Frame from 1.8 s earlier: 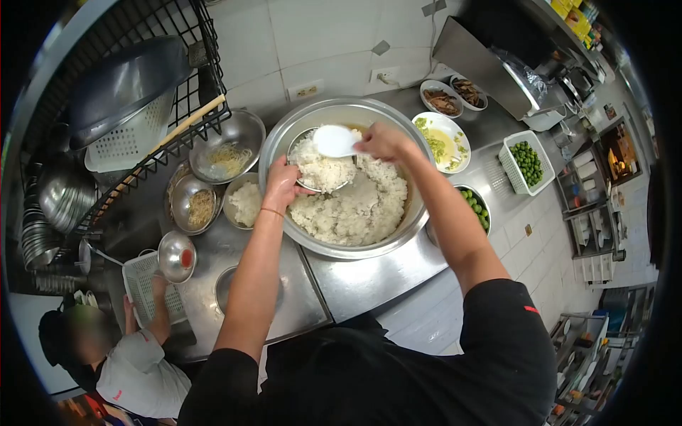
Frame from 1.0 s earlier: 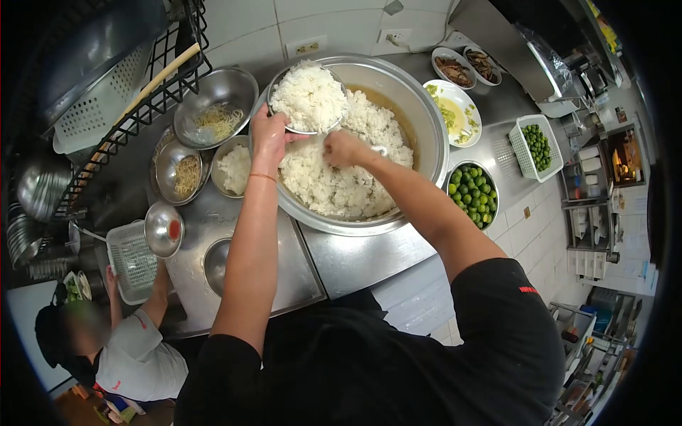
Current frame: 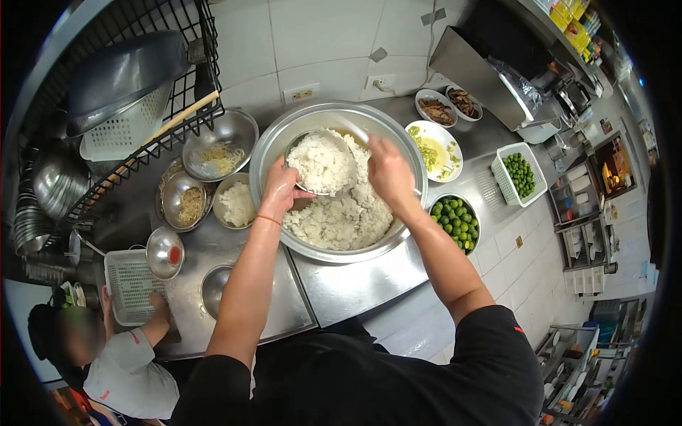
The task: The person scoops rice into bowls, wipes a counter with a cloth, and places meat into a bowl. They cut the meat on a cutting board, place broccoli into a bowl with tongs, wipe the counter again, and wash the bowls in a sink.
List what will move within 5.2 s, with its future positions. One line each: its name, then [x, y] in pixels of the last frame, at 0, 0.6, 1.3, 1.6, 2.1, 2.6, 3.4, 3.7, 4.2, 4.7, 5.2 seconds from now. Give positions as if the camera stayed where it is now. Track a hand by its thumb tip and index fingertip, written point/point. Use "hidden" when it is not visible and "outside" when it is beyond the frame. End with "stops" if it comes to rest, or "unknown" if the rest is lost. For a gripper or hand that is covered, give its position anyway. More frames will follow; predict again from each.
white plastic rice paddle: [362, 134] [375, 137] [343, 158] [339, 137] [345, 218] [401, 140] [391, 125] [351, 136] [366, 208] [391, 178] [353, 137]
steel rice bowl: [322, 163] [320, 168] [315, 163] [312, 166] [293, 158] [323, 168] [320, 167] [309, 168] [312, 304] [336, 292] [336, 292]
steel rice bowl: [228, 292] [228, 292] [228, 292] [228, 292] [228, 292] [228, 292] [228, 292] [228, 292] [228, 292] [228, 292] [212, 293]
left hand: [299, 172]/[301, 152] [295, 175]/[300, 155] [296, 175]/[295, 151] [289, 179]/[288, 156] [273, 173]/[270, 149] [300, 179]/[300, 157] [297, 186]/[296, 158] [287, 194]/[281, 161] [277, 315]/[286, 283] [268, 308]/[260, 295] [198, 304]/[188, 291]
right hand: [374, 156]/[369, 136] [385, 144]/[380, 138] [356, 156]/[360, 158] [351, 140]/[344, 134] [349, 222]/[355, 219] [401, 141]/[413, 138] [391, 133]/[397, 135] [362, 159]/[357, 144] [396, 218]/[375, 201] [405, 188]/[401, 177] [360, 137]/[359, 132]

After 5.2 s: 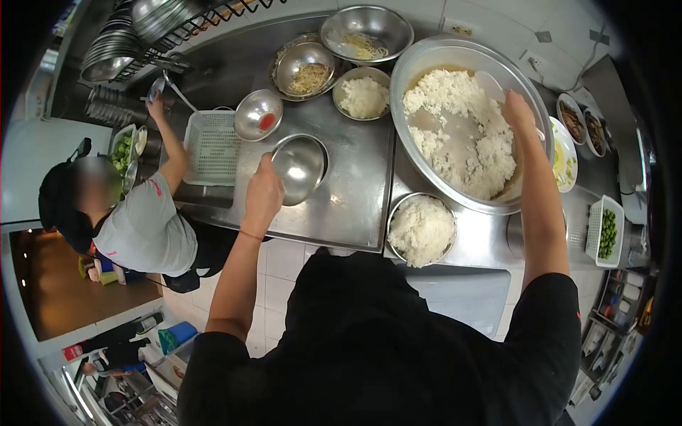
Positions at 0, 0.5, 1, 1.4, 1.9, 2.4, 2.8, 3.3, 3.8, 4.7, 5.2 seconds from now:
white plastic rice paddle: [499, 96] [502, 96] [494, 100] [454, 93] [487, 85] [519, 80] [485, 140] [487, 100] [518, 117] [517, 90] [506, 78]
steel rice bowl: [295, 169] [334, 177] [414, 59] [433, 68] [450, 89] [457, 79] [443, 68] [447, 77] [448, 79] [460, 99] [469, 83]
left hand: [276, 173]/[272, 156] [312, 188]/[307, 166] [397, 80]/[395, 44] [406, 77]/[410, 47] [424, 79]/[443, 60] [435, 66]/[441, 56] [423, 56]/[425, 43] [429, 64]/[435, 48] [434, 72]/[439, 59] [442, 82]/[453, 69] [450, 77]/[452, 62]
right hand: [506, 99]/[505, 94] [511, 100]/[511, 98] [497, 108]/[498, 105] [445, 97]/[445, 95] [473, 135]/[473, 139] [527, 82]/[524, 81] [489, 150]/[485, 149] [495, 108]/[491, 109] [522, 113]/[520, 112] [524, 94]/[524, 96] [520, 93]/[518, 86]

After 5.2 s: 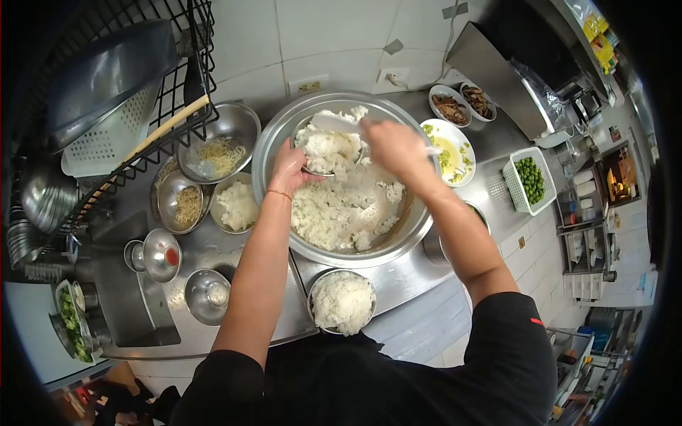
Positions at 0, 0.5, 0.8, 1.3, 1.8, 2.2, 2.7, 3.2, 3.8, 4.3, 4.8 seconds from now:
white plastic rice paddle: [357, 130] [355, 134] [342, 155] [343, 159] [360, 209] [377, 125] [345, 134] [392, 153] [353, 211] [337, 144] [348, 115]
steel rice bowl: [328, 144] [322, 146] [321, 144] [309, 129] [313, 145] [329, 156] [323, 144] [306, 146] [304, 153] [324, 148] [315, 148]
left hand: [305, 153]/[304, 132] [301, 151]/[301, 128] [303, 150]/[302, 129] [288, 135]/[288, 118] [290, 148]/[293, 122] [302, 157]/[308, 136] [306, 153]/[301, 126] [288, 158]/[282, 129] [287, 163]/[279, 129] [308, 159]/[300, 133] [296, 162]/[288, 131]
right hand: [376, 138]/[373, 130] [360, 126]/[359, 125] [355, 156]/[350, 156] [351, 160]/[349, 159] [367, 211]/[376, 214] [390, 128]/[389, 122] [357, 157]/[352, 135] [400, 155]/[396, 152] [359, 210]/[362, 217] [355, 174]/[347, 149] [368, 149]/[360, 125]

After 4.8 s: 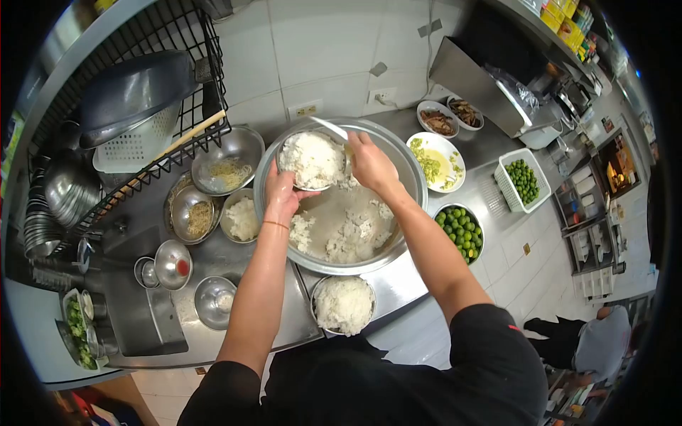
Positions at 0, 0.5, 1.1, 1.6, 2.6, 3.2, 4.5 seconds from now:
white plastic rice paddle: [341, 133] [333, 149] [336, 199] [336, 199] hidden hidden hidden
steel rice bowl: [343, 305] [343, 305] [343, 305] outside outside hidden hidden
steel rice bowl: [311, 161] [309, 151] [260, 165] [316, 365] outside outside hidden
left hand: [295, 173]/[287, 148] [307, 170]/[287, 146] [242, 202]/[235, 173] unknown
right hand: [357, 159]/[349, 139] [336, 182]/[348, 155] [418, 250]/[419, 255] unknown

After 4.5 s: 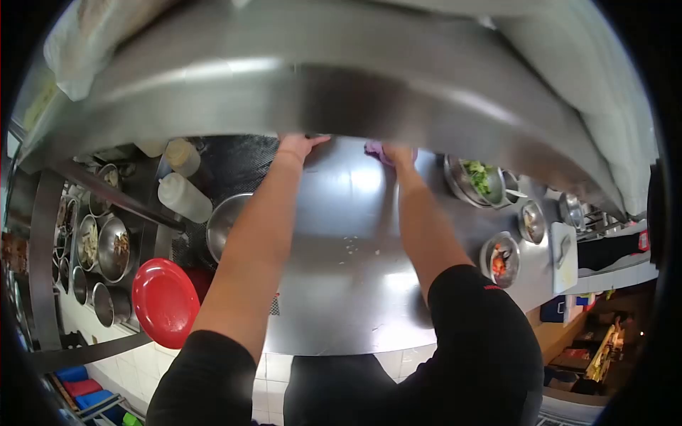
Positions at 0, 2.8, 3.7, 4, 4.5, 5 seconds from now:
purple cloth: [386, 151] hidden [459, 287] stops
small steel bowl for meat: hidden hidden hidden hidden [464, 388] [398, 406]
steel meat pot: hidden hidden hidden hidden [536, 328] [500, 296]
left hand: [299, 107]/[304, 102] outside unknown

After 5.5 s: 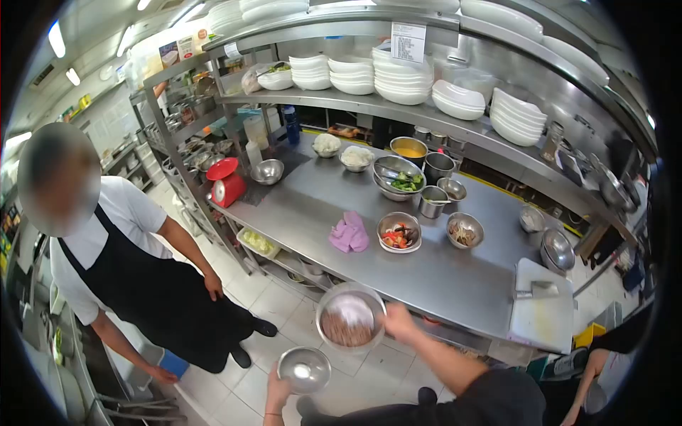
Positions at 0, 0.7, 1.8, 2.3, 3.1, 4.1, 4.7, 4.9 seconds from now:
small steel bowl for meat: [304, 371] [256, 300] [277, 206] [276, 201] [282, 213] [281, 205] [258, 201] [275, 199]
steel meat pot: [351, 317] [322, 206] stops
left hand: [288, 377]/[280, 358] [250, 308]/[243, 292] [270, 207]/[274, 194] [266, 203]/[273, 191] [271, 216]/[280, 202] [268, 208]/[277, 197] [244, 190]/[258, 198] [247, 197]/[251, 203]
right hand: [376, 314]/[374, 316] [300, 214]/[308, 209] [305, 207]/[311, 215] [324, 191]/[320, 193] [317, 212]/[321, 214] [285, 184]/[288, 186] [271, 195]/[271, 200] [285, 197]/[286, 203]

